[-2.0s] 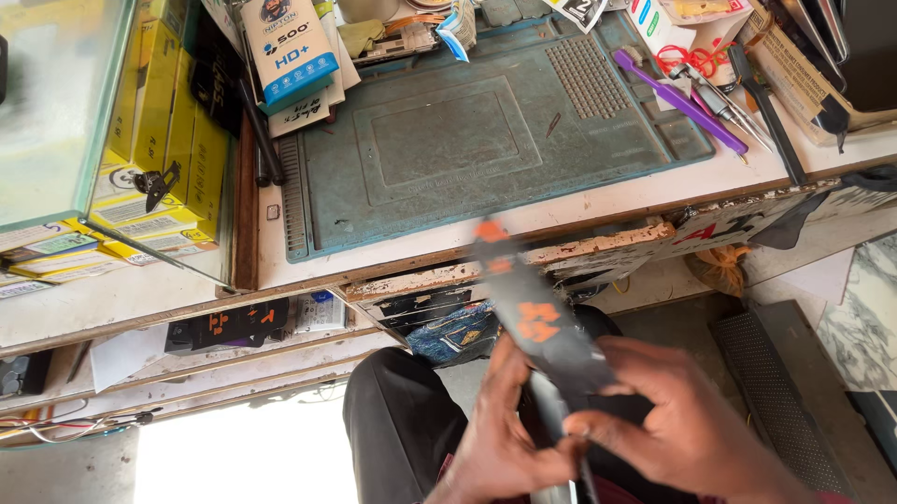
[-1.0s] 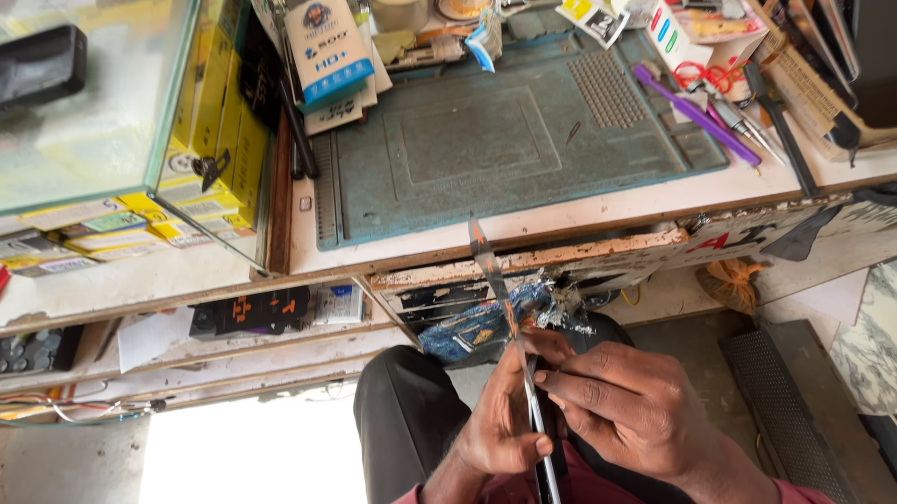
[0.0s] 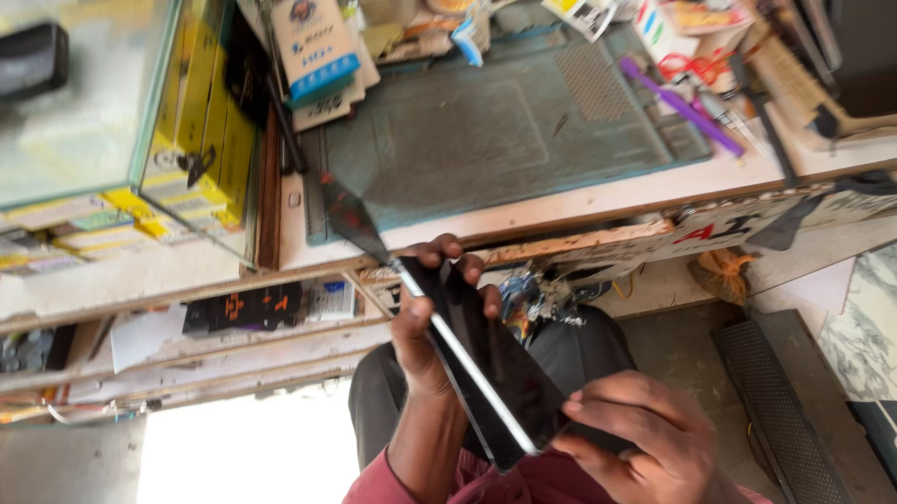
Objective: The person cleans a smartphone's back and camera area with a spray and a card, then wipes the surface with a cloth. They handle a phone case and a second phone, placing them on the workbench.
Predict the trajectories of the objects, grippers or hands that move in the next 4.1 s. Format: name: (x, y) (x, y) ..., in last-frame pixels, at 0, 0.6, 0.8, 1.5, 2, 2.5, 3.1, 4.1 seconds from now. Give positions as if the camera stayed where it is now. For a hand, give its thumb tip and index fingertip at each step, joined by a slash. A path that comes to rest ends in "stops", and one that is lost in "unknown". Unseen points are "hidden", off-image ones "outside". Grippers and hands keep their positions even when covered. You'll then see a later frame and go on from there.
silver smartphone: (479, 361) (469, 347) (466, 353) (471, 350) (519, 360) (533, 361) (543, 373) (508, 371)
black card with orange print: (353, 220) (365, 228) (370, 229) (403, 227) (407, 200) (400, 190) (402, 189) (395, 214)
left hand: (425, 308)/(433, 262) (388, 306)/(434, 270) (390, 309)/(436, 274) (402, 311)/(447, 281) (425, 307)/(481, 273) (400, 330)/(478, 275) (419, 314)/(485, 275) (438, 324)/(465, 276)
right hand: (558, 440)/(578, 403) (536, 410)/(593, 397) (519, 419)/(576, 413) (518, 408)/(564, 395) (582, 400)/(614, 386) (577, 417)/(609, 394) (570, 428)/(587, 420) (564, 456)/(556, 450)

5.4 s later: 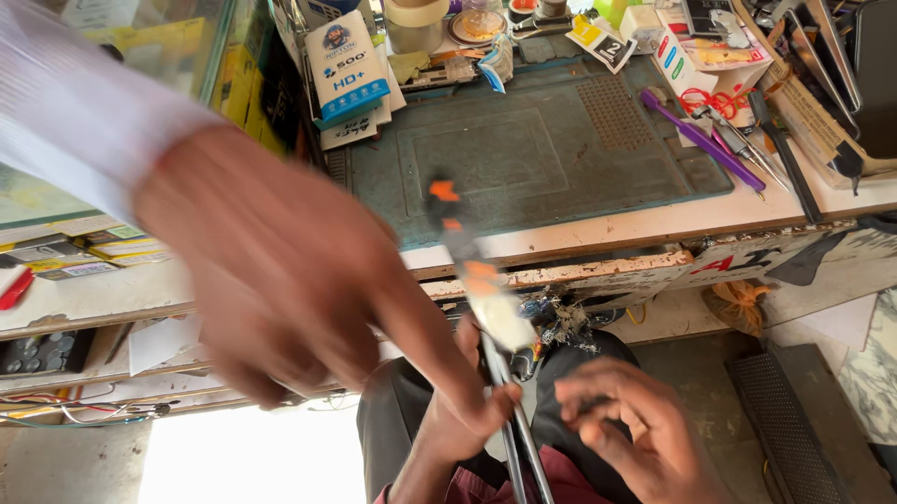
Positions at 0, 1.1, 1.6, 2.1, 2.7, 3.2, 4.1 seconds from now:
silver smartphone: (519, 434) (534, 432) (532, 433) (531, 434) (528, 443) (527, 444) (537, 435)
black card with orange print: (474, 266) (644, 376) (643, 391) (624, 379) (605, 397) (560, 371) (562, 383)
left hand: (519, 388)/(489, 327) (549, 452)/(529, 386) (547, 458)/(527, 385) (550, 455)/(532, 390) (540, 454)/(530, 392) (539, 454)/(526, 395) (557, 450)/(513, 373)
right hand: (589, 430)/(564, 394) (572, 424)/(575, 399) (568, 432)/(568, 414) (563, 424)/(564, 399) (555, 429)/(576, 393) (546, 417)/(543, 401) (572, 414)/(591, 375)

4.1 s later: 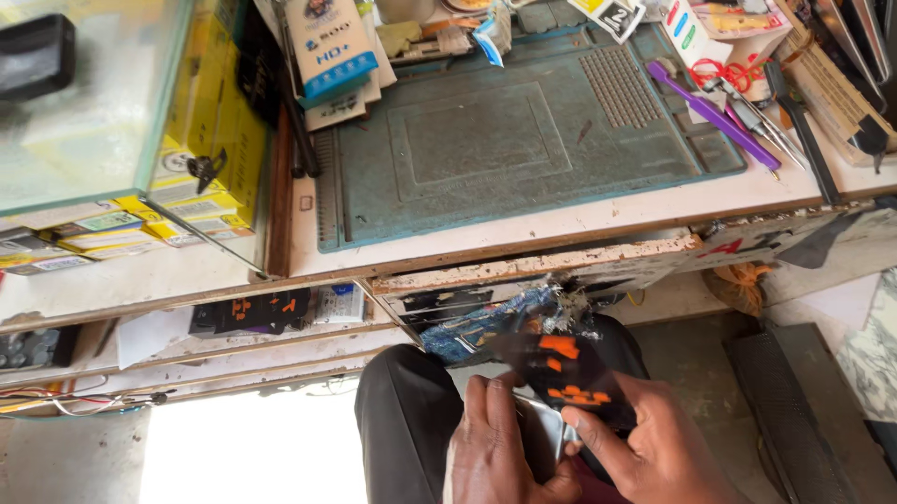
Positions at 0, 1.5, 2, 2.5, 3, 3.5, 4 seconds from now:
silver smartphone: (538, 437) (438, 282) (444, 219) (479, 232) (484, 244) stops
black card with orange print: (563, 381) (607, 165) stops
clear spray bottle: hidden outside outside (676, 311) (618, 321) stops
left hand: (560, 452)/(512, 372) (481, 269)/(447, 153) (488, 216)/(484, 124) (508, 240)/(536, 144) (515, 263)/(542, 157) stops
right hand: (575, 416)/(595, 374) outside outside (677, 284)/(693, 140) (576, 280)/(602, 180) (563, 271)/(595, 185) (561, 265)/(594, 178)

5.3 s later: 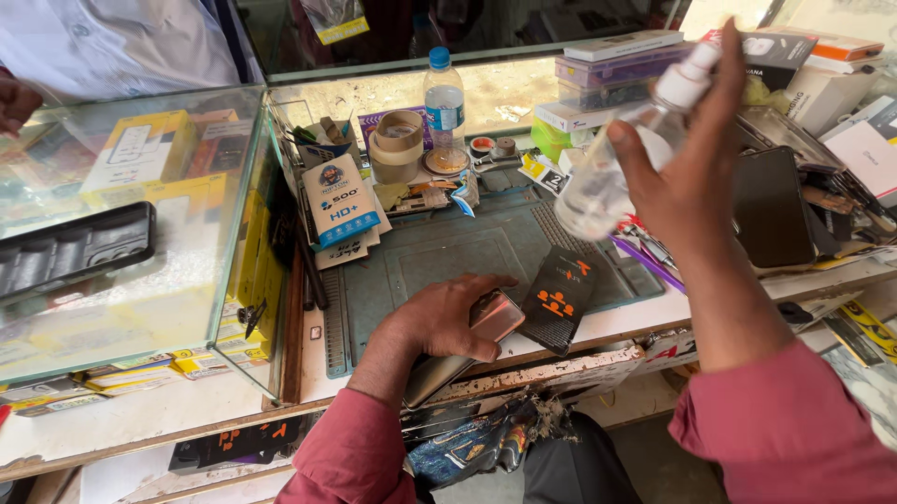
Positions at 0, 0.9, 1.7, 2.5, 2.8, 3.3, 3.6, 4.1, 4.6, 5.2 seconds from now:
black card with orange print: (558, 300) (558, 300) (573, 307) (577, 293) (582, 294) (578, 298) (571, 301) (567, 297) (559, 296) (572, 273)
clear spray bottle: (628, 157) (507, 139) stops
left hand: (487, 358)/(512, 279) (485, 357)/(506, 278) (482, 375)/(503, 296) (485, 374)/(499, 291) (486, 375)/(501, 293) (487, 376)/(500, 294) (486, 376)/(499, 293) (485, 379)/(503, 295) (485, 383)/(503, 297) (500, 368)/(512, 267)
right hand: (613, 131)/(725, 46) (555, 196)/(562, 175) (533, 338)/(534, 346) (533, 330)/(534, 339) (539, 325)/(539, 332) (533, 326)/(530, 337) (528, 329)/(525, 337) (528, 326)/(530, 339) (526, 331)/(534, 340) (543, 313)/(541, 321)

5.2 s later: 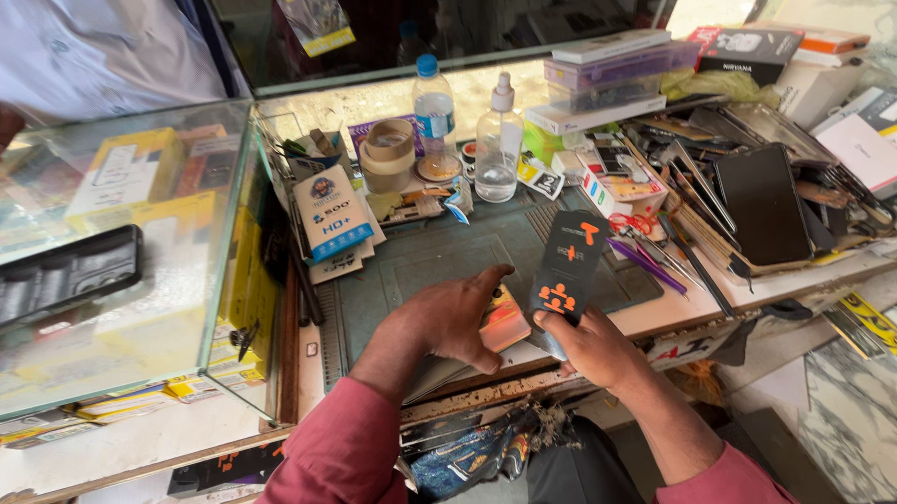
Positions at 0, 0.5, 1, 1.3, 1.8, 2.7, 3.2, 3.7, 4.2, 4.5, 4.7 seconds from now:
black card with orange print: (566, 273) (589, 305) (577, 303) (584, 301) (573, 294) (570, 274) (571, 271) (571, 267) (568, 269) (577, 274) (577, 276)
left hand: (497, 372)/(506, 269) (523, 359)/(503, 292) (534, 365)/(501, 292) (536, 376)/(505, 301) (534, 374)/(507, 300) (537, 371)/(509, 299) (541, 370)/(508, 300) (544, 372)/(509, 299) (544, 373)/(508, 299) (541, 373)/(510, 301) (537, 375)/(510, 300)
right hand: (539, 315)/(537, 322) (544, 335)/(545, 336) (540, 334)/(540, 336) (543, 330)/(542, 341) (541, 327)/(543, 337) (537, 312)/(543, 331) (539, 307)/(543, 330) (540, 303)/(547, 331) (538, 302)/(542, 324) (541, 312)/(540, 327) (540, 312)/(536, 323)

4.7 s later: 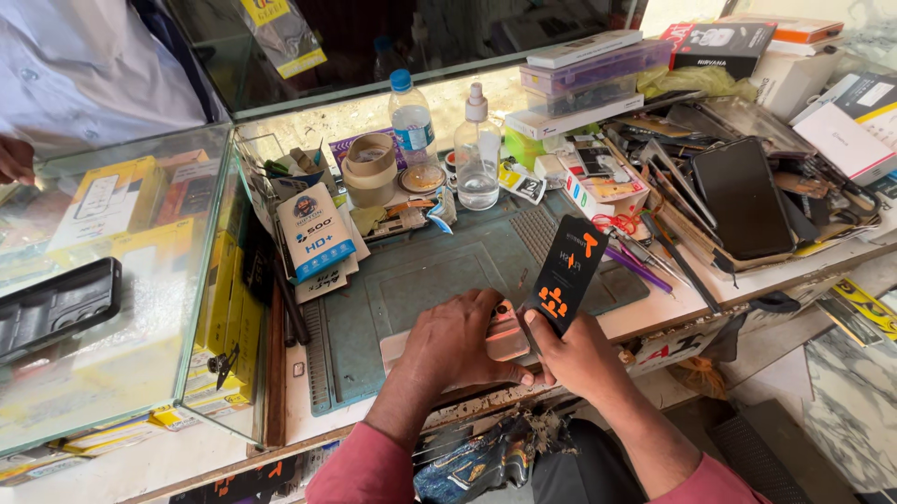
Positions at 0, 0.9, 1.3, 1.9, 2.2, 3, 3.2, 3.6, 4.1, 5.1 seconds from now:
black card with orange print: (563, 279) (588, 297) (583, 288) (570, 298) (581, 305) (585, 308) (579, 304) (585, 314) (561, 351) (589, 379)
left hand: (527, 383)/(497, 307) (523, 387)/(507, 301) (522, 382)/(507, 302) (519, 381)/(506, 306) (475, 378)/(472, 302) (474, 346)/(467, 305) (479, 339)/(472, 314) (486, 334)/(474, 318) (480, 335)/(468, 318) (445, 383)/(471, 313)
right hand: (528, 317)/(524, 329) (540, 323)/(531, 326) (539, 320)/(537, 336) (532, 336)/(537, 352) (534, 336)/(536, 352) (535, 335)/(531, 343) (535, 334)/(533, 339) (529, 339)/(533, 354) (507, 376)/(503, 376) (528, 397)/(519, 372)

